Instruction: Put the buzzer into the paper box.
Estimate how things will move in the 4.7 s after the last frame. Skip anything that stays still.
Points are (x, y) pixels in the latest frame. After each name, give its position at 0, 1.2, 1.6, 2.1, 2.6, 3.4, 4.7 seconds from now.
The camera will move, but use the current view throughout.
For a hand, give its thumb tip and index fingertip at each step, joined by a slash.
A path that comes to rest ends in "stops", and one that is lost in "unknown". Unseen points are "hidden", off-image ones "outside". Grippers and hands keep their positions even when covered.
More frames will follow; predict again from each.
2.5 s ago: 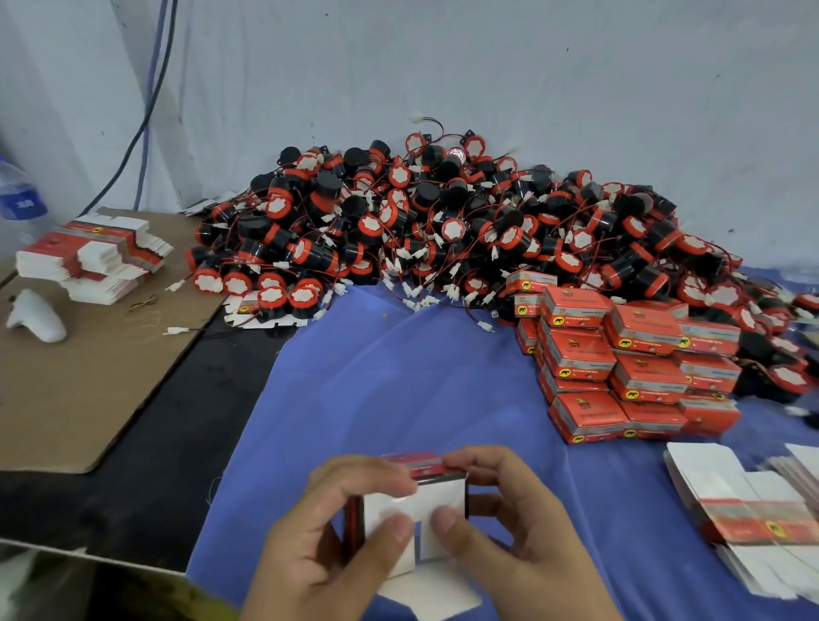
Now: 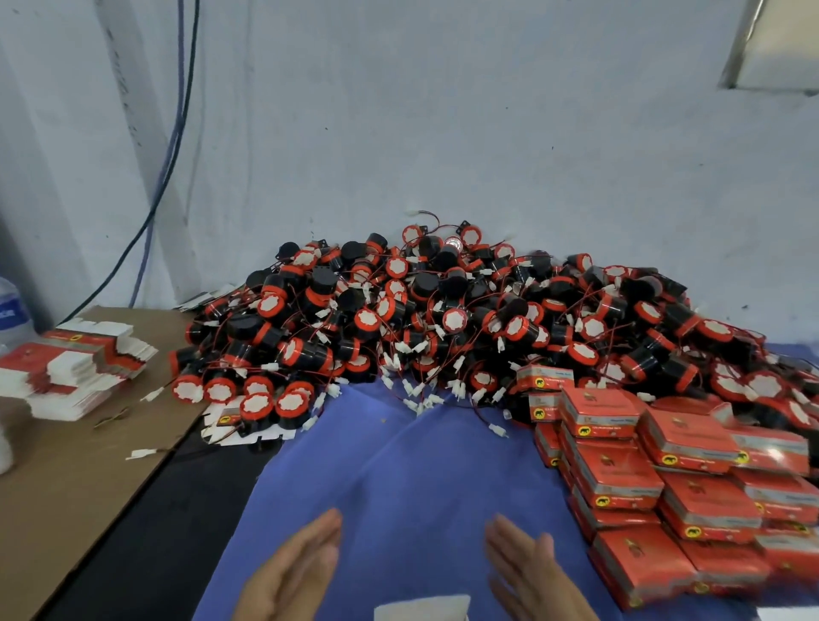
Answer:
red paper box: (422, 612) (422, 612) (422, 612) (422, 612) outside outside outside
red and black buzzer: hidden (361, 354) (397, 531) outside outside hidden outside
left hand: (330, 530)/(343, 523) (379, 368)/(371, 340) (418, 578)/(408, 487) outside outside outside outside/(388, 586)
right hand: (524, 533)/(477, 527) (400, 358)/(416, 334) (465, 490)/(453, 480) (477, 612)/outside (455, 610)/(458, 620) (438, 618)/outside outside/(394, 620)

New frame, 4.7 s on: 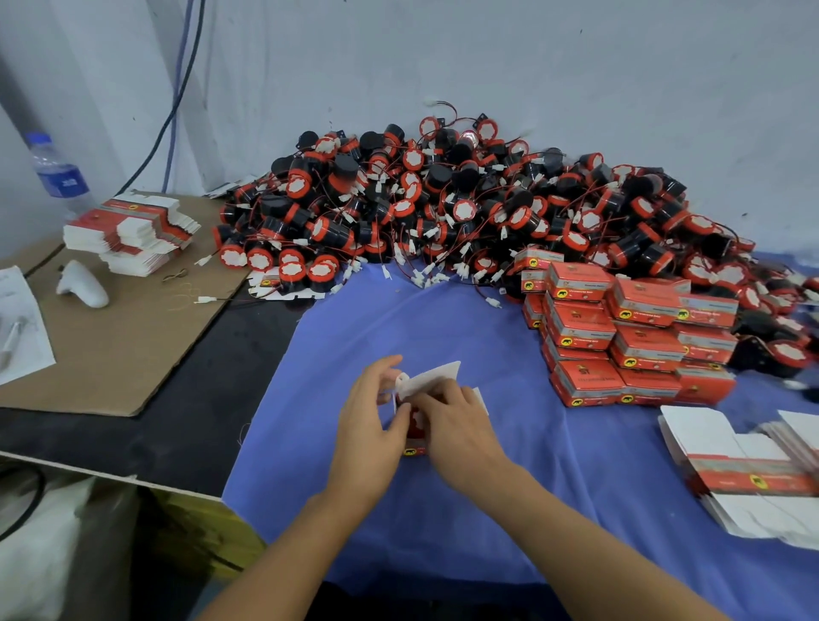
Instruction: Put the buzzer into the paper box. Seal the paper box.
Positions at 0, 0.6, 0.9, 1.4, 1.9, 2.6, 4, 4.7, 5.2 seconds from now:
red paper box: (418, 420) (421, 418) (421, 417) (425, 421) (429, 422) (427, 425) (449, 403) (599, 358) (599, 358)
red paper box: (745, 474) (745, 474) (745, 474) (745, 474) (745, 474) (745, 474) (745, 474) (745, 474) (702, 476)
left hand: (404, 405)/(403, 360) (410, 400)/(407, 404) (416, 409)/(417, 403) (407, 413)/(392, 392) (403, 405)/(416, 413) (408, 434)/(410, 395) (439, 429)/(452, 393) (633, 407)/(658, 388) (725, 476)/(690, 451)
right hand: (420, 417)/(404, 397) (423, 419)/(421, 408) (427, 411)/(421, 415) (433, 417)/(448, 404) (446, 422)/(466, 384) (443, 433)/(444, 397) (474, 411)/(481, 409) (704, 439)/(699, 397) (741, 463)/(735, 458)

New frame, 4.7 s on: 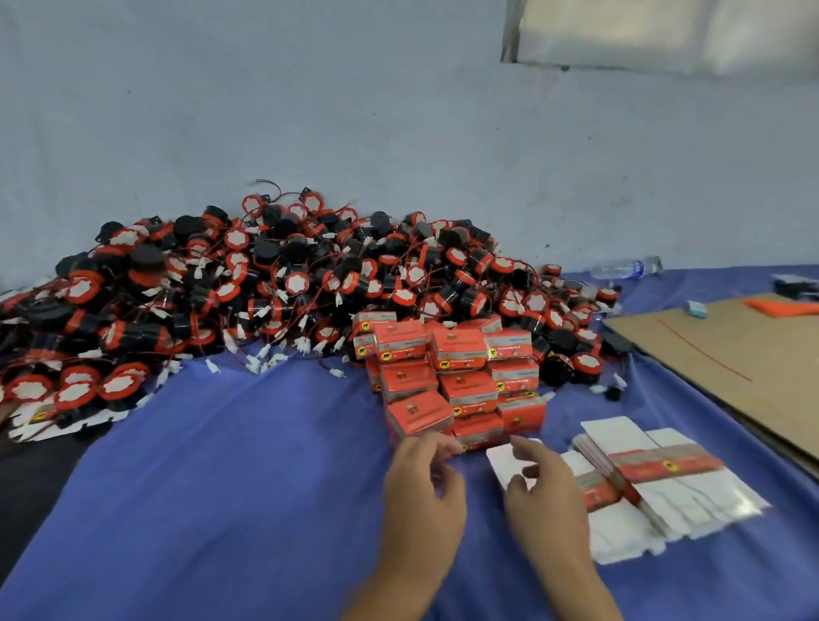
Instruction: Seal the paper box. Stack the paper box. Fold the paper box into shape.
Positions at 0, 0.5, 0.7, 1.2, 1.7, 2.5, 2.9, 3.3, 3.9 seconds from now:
red paper box: (591, 493) (544, 506) (543, 495) (466, 471) (370, 516) (264, 614) outside (257, 617) (254, 606)
left hand: (445, 472)/(459, 448) (544, 513)/(512, 496) (539, 508)/(521, 481) (449, 492)/(452, 456) (307, 550)/(310, 506) outside/(145, 587) outside/(158, 579) outside/(151, 588) outside/(128, 605)
right hand: (520, 480)/(510, 437) (559, 491)/(556, 486) (564, 469)/(555, 471) (450, 481)/(458, 468) (321, 532)/(319, 517) outside/(166, 596) outside/(203, 611) outside outside

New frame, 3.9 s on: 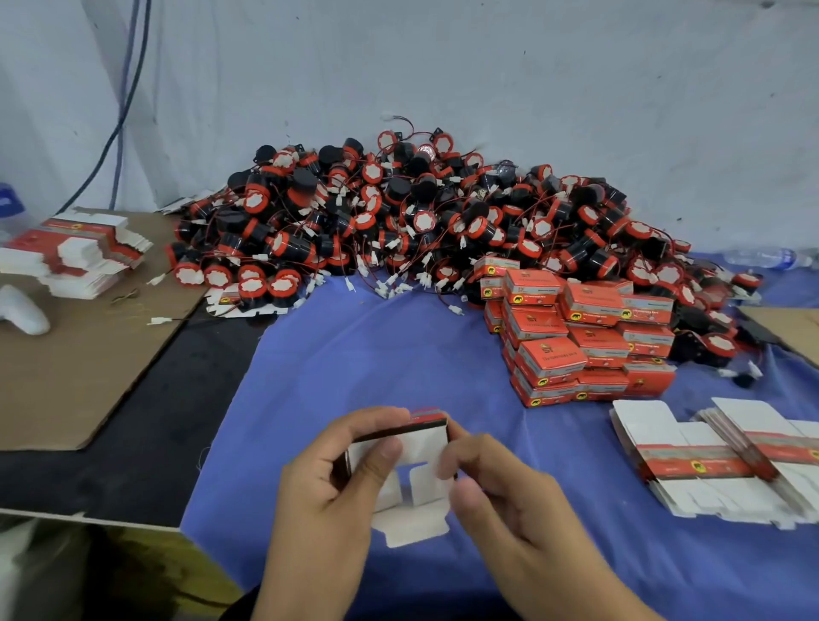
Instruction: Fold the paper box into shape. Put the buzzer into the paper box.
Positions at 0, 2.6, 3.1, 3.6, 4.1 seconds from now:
red paper box: (399, 471) (378, 385) stops
red and black buzzer: (284, 286) (284, 286) (289, 282) (294, 264) (354, 348)

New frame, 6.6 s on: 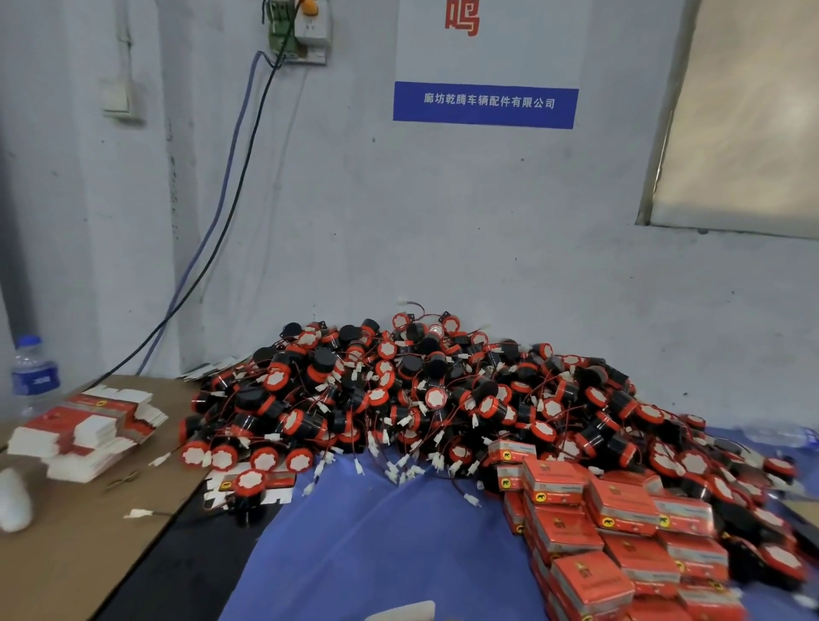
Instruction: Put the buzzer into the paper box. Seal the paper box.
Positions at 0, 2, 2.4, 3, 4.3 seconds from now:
red paper box: hidden hidden outside outside (570, 504)

